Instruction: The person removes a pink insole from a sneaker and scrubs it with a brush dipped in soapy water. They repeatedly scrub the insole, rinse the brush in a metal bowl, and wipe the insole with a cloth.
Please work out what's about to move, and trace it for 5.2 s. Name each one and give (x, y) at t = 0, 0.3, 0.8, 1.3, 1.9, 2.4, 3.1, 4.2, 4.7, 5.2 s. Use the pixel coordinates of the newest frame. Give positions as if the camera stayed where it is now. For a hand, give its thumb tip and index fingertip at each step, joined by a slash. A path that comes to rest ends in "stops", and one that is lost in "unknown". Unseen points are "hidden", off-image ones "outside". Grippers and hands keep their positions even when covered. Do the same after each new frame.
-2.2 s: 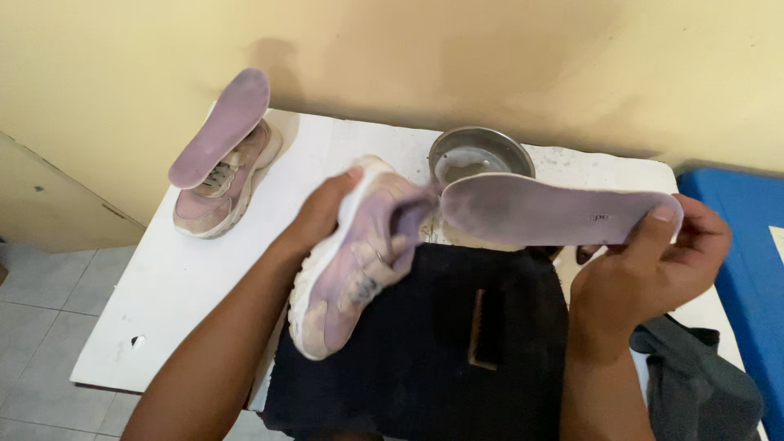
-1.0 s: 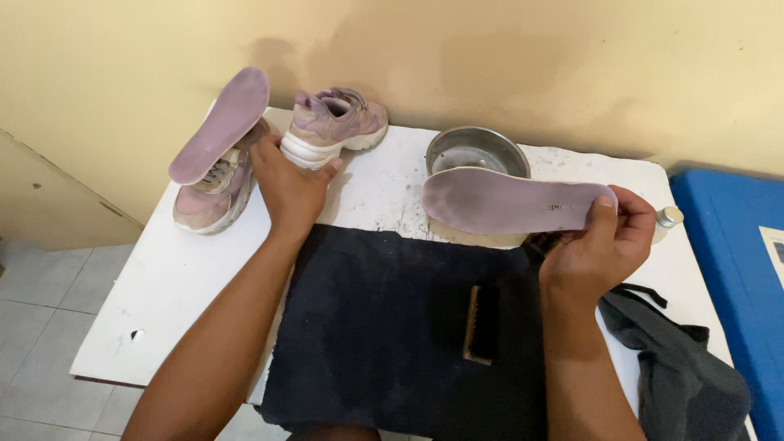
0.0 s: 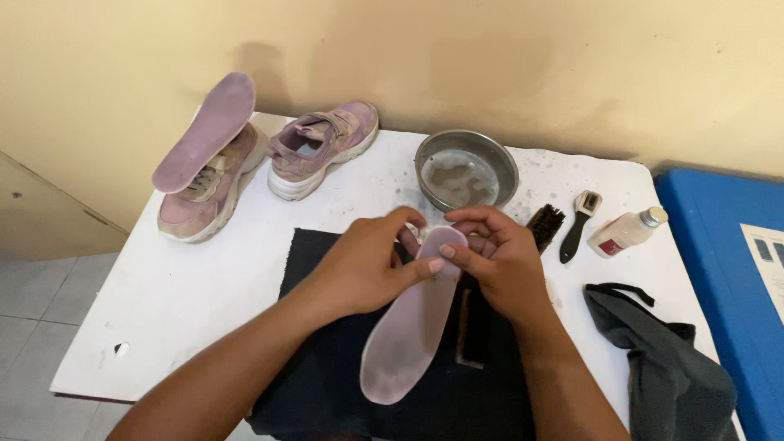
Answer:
pink insole: (414, 316) (411, 246) (392, 248) (435, 290) (438, 292) (432, 306) (439, 310) (433, 299) (433, 310) (429, 315)
wooden brush with black bristles: (474, 328) (474, 328) (511, 280) (534, 201) (496, 174) (455, 177) (474, 148) (453, 274) (465, 284) (438, 274)
left hand: (436, 268)/(421, 230) (380, 218)/(371, 198) (348, 237)/(342, 225) (427, 300)/(451, 279) (442, 304)/(448, 259) (437, 314)/(416, 274) (432, 361)/(449, 327) (458, 385)/(443, 358) (441, 380)/(436, 342) (441, 376)/(431, 341)
right hand: (442, 248)/(451, 215) (472, 279)/(499, 253) (506, 297)/(504, 248) (536, 216)/(573, 183) (496, 162)/(507, 131) (453, 187)/(453, 163) (483, 149)/(486, 123) (438, 315)/(438, 268) (466, 336)/(454, 246) (429, 321)/(429, 236)

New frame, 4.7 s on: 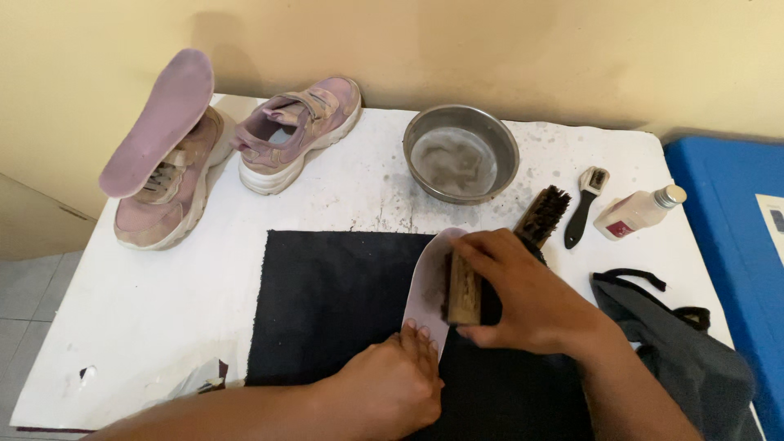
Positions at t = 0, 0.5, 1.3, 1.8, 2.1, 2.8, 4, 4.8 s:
wooden brush with black bristles: (462, 285) (432, 278) (453, 256) (452, 284) (442, 294) (463, 257) (426, 291) (429, 297)
left hand: (439, 382)/(433, 341) (439, 377)/(427, 341) (427, 373)/(429, 343) (442, 380)/(433, 347) (436, 380)/(429, 352) (429, 374)/(428, 346) (426, 387)/(421, 384) (431, 382)/(416, 384)
right hand: (465, 337)/(449, 241) (424, 324)/(421, 231) (437, 298)/(448, 212) (453, 333)/(429, 248) (443, 336)/(422, 249) (446, 295)/(456, 215) (414, 333)/(406, 245) (417, 337)/(405, 257)

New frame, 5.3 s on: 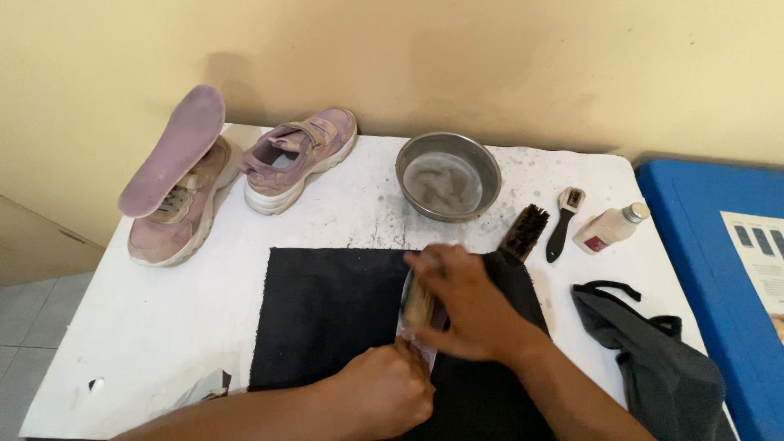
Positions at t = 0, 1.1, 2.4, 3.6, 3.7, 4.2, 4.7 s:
pink insole: (418, 328) (419, 328) (421, 339) (416, 341) stops
wooden brush with black bristles: (420, 298) (424, 301) (463, 264) (406, 306) (410, 300) stops
left hand: (417, 396)/(414, 391) (409, 396)/(402, 394) (425, 407)/(413, 403) (432, 422)/(423, 418) (427, 414)/(435, 397) (423, 419)/(436, 393) (424, 411)/(439, 390)
right hand: (411, 337)/(405, 261) (413, 340)/(404, 272) (453, 292)/(460, 225) (390, 349)/(389, 293) (395, 342)/(391, 290) stops

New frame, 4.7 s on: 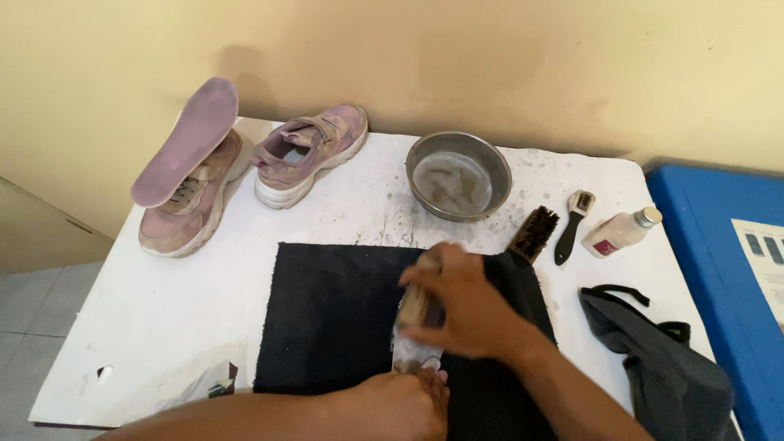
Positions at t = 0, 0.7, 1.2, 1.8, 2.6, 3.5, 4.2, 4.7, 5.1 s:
pink insole: (419, 342) (422, 347) (423, 345) (423, 343) (423, 350) (386, 344) stops
wooden brush with black bristles: (419, 295) (403, 326) (400, 327) (450, 171) (489, 170) (409, 358) (427, 296) (414, 372) (438, 295)
left hand: (429, 409)/(444, 388) (417, 416)/(418, 418) (415, 420)/(416, 421) (441, 407)/(434, 403) (426, 312)/(409, 278) (405, 281)/(395, 278) (404, 280)/(397, 284) stops
right hand: (403, 337)/(399, 285) (392, 376)/(382, 316) (386, 377)/(379, 316) (435, 172)/(456, 149) (496, 159)/(505, 148) (398, 416)/(397, 315) (411, 336)/(436, 267) (406, 429)/(413, 352) (417, 333)/(451, 287)

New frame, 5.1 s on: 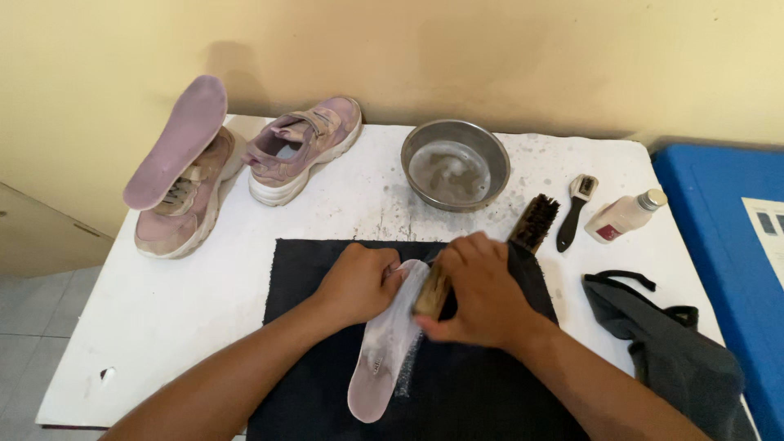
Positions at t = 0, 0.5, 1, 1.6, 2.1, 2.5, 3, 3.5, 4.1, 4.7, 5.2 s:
wooden brush with black bristles: (435, 288) (420, 330) (406, 385) (406, 376) (415, 338) (409, 351) (399, 389) (422, 299) (489, 248) (459, 258) (487, 242)
left hand: (403, 272)/(390, 281) (403, 273)/(388, 281) (400, 275)/(387, 283) (403, 275)/(388, 285) (404, 273)/(388, 284) (403, 274)/(390, 282) (404, 274)/(388, 285) (400, 273)/(396, 278) (403, 282)/(400, 284) (405, 279)/(399, 283) (409, 298)/(412, 275)
right hand: (414, 326)/(448, 279) (412, 376)/(412, 307) (397, 435)/(385, 359) (399, 432)/(386, 347) (412, 383)/(402, 304) (410, 389)/(395, 320) (392, 438)/(376, 353) (408, 341)/(417, 271) (538, 227)/(467, 243) (474, 247)/(467, 264) (510, 221)/(475, 253)

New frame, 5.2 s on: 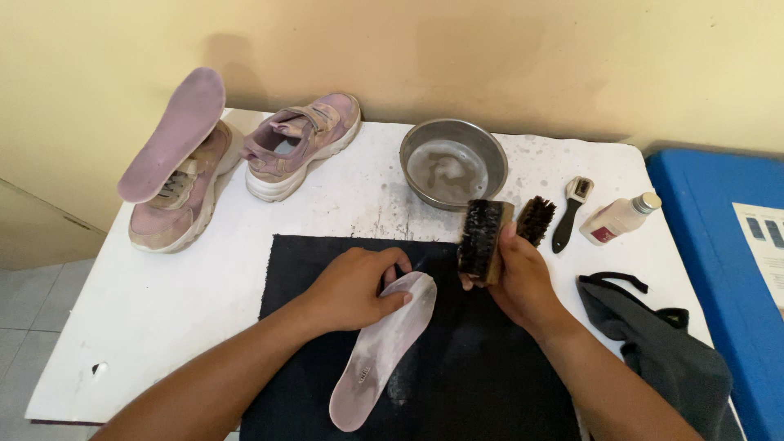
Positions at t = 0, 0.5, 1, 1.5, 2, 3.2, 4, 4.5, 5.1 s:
wooden brush with black bristles: (484, 241) (466, 263) (477, 289) (489, 284) (525, 271) (471, 241) (570, 257) hidden hidden
wooden brush with brown bristles: (533, 223) (533, 223) (533, 223) (533, 223) (533, 223) (533, 223) (533, 223) (527, 223) (492, 255)
left hand: (406, 297)/(409, 273) (400, 282)/(403, 269) (400, 279)/(403, 273) (399, 279)/(400, 274) (400, 279)/(401, 274) (401, 278)/(404, 268) (398, 279)/(402, 274) (403, 274)/(406, 265) (403, 275)/(404, 266)
right hand: (507, 221)/(472, 252) (456, 286)/(468, 241) (535, 219)/(561, 205) (488, 309)/(493, 281) (540, 293)/(529, 265) (481, 251)/(467, 223) (567, 247)/(578, 222) (499, 239)/(555, 200) (491, 284)/(504, 227)

